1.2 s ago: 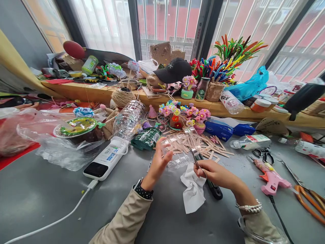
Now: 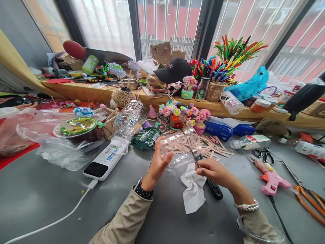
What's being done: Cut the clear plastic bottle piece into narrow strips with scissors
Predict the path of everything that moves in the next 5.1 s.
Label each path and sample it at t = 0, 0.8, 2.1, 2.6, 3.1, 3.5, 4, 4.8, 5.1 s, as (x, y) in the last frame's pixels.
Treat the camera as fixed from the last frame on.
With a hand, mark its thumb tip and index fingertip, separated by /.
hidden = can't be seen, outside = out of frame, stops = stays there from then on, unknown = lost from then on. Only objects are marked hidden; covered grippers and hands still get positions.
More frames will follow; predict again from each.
clear plastic bottle piece: (179, 148) (179, 147) (177, 148) (177, 148) (177, 147) (171, 145) (176, 146) stops
small silver scissors: (196, 161) (195, 161) (194, 163) (194, 164) (194, 162) (193, 160) (194, 163) (196, 168) (193, 165)
left hand: (172, 151)/(164, 138) (171, 154)/(164, 136) (173, 154)/(162, 137) (172, 154)/(164, 138) (171, 153)/(162, 138) (171, 155)/(158, 136) (173, 154)/(161, 137) (177, 156)/(163, 138) (173, 153)/(163, 138)
right hand: (193, 169)/(203, 175) (191, 169)/(201, 175) (191, 173)/(200, 178) (192, 174)/(200, 177) (191, 169)/(203, 176) (192, 167)/(203, 177) (191, 172)/(200, 176) (192, 178)/(201, 182) (191, 173)/(196, 179)

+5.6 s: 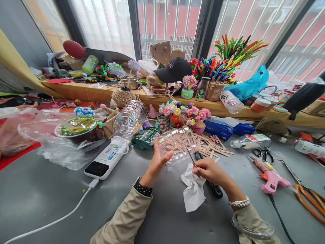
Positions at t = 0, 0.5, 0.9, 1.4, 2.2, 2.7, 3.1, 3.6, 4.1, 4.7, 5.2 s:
clear plastic bottle piece: (177, 146) (176, 145) (177, 146) (181, 149) (180, 146) (181, 147) (182, 148) (171, 141) (178, 146) (180, 148) (182, 148)
small silver scissors: (193, 162) (193, 161) (196, 163) (199, 167) (194, 163) (194, 165) (197, 166) (203, 164) (196, 168) (197, 168) (195, 168)
left hand: (172, 151)/(162, 137) (171, 151)/(162, 137) (173, 152)/(164, 136) (175, 153)/(165, 135) (179, 155)/(160, 136) (180, 155)/(162, 136) (181, 156)/(162, 135) (173, 149)/(153, 132) (178, 152)/(161, 136) (178, 153)/(163, 138) (180, 155)/(165, 138)
right hand: (188, 169)/(200, 177) (189, 166)/(201, 176) (194, 178)/(202, 180) (203, 183)/(206, 185) (195, 168)/(194, 178) (197, 171)/(195, 181) (189, 175)/(203, 178) (212, 167)/(204, 181) (199, 171)/(198, 187) (201, 175)/(203, 188) (193, 176)/(201, 184)

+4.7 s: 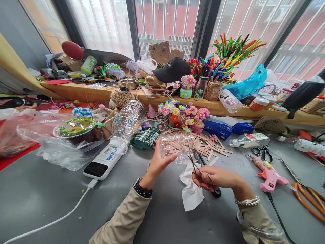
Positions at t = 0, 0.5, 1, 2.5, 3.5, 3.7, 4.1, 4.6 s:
small silver scissors: (196, 167) (193, 168) (191, 162) (189, 158) (192, 161) (191, 160) (191, 160) (189, 156)
left hand: (177, 152)/(162, 137) (178, 155)/(163, 138) (179, 154)/(160, 136) (165, 147)/(157, 137) (166, 149)/(160, 137) (167, 147)/(159, 139) (168, 149)/(160, 139) (166, 148)/(158, 138)
right hand: (199, 174)/(201, 187) (191, 175)/(199, 183) (188, 166)/(191, 175) (185, 164)/(193, 172) (194, 171)/(196, 177) (185, 165)/(194, 171) (185, 166)/(195, 173) (184, 159)/(193, 171)

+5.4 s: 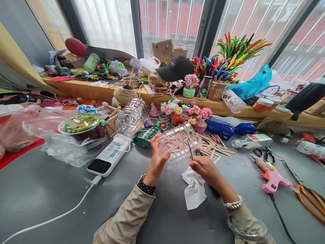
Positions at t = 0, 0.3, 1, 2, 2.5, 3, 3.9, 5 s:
clear plastic bottle piece: (178, 142) (178, 143) (177, 143) (173, 142) (170, 143) (180, 154) (181, 149) (156, 134)
small silver scissors: (191, 155) (192, 156) (194, 156) (199, 151) (211, 145) (215, 146) (204, 159) (227, 157)
left hand: (170, 148)/(160, 136) (170, 150)/(160, 136) (173, 152)/(162, 135) (166, 145)/(160, 135) (153, 136)/(173, 139) (163, 142)/(179, 140) (172, 160)/(172, 133) (140, 137)/(164, 134)
right hand: (190, 158)/(196, 171) (187, 160)/(193, 169) (191, 163)/(195, 170) (199, 157)/(202, 170) (203, 147)/(202, 155) (202, 148)/(202, 153) (197, 160)/(205, 173) (224, 161)/(228, 166)

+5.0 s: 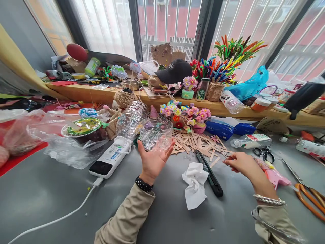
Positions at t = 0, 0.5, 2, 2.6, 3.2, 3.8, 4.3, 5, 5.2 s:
clear plastic bottle piece: (156, 136) (149, 135) (155, 136) (155, 135) (152, 135) stops
small silver scissors: (226, 157) (236, 159) (232, 161) stops
white paper tissue: (195, 185) (195, 185) (188, 160) (176, 148) (173, 147) (174, 145) (175, 149) (175, 155) (177, 165)
left hand: (140, 139)/(164, 135) (134, 139)/(158, 133) (143, 136)/(160, 136) (142, 137)/(159, 136) (140, 137)/(156, 137) (139, 138)/(155, 136) stops
right hand: (224, 161)/(227, 166) (238, 163)/(239, 168) (188, 166)/(184, 167) (178, 157)/(173, 150) (173, 155)/(170, 151) (175, 151)/(170, 145) (169, 145)/(166, 139) (175, 162)/(169, 159) (179, 164)/(172, 162)

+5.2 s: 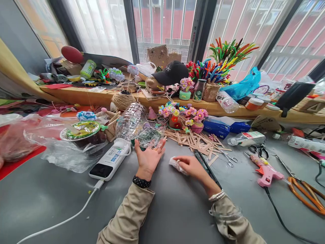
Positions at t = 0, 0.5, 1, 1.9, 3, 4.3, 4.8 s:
clear plastic bottle piece: (150, 136) (151, 136) (151, 135) (151, 136) (159, 138) (176, 156) (179, 154)
white paper tissue: (177, 164) (176, 161) (173, 159) (172, 145) (173, 162) hidden hidden
left hand: (137, 139)/(154, 138) (138, 139)/(155, 137) (138, 139)/(156, 137) (138, 139)/(157, 137) (141, 137)/(165, 134) (164, 146)/(180, 143) (168, 148)/(182, 142)
right hand: (178, 164)/(172, 161) (178, 159)/(173, 154) (175, 162)/(169, 158) (174, 149)/(171, 144) (181, 168)/(171, 168) (184, 167)/(172, 173) (177, 165)/(176, 161)

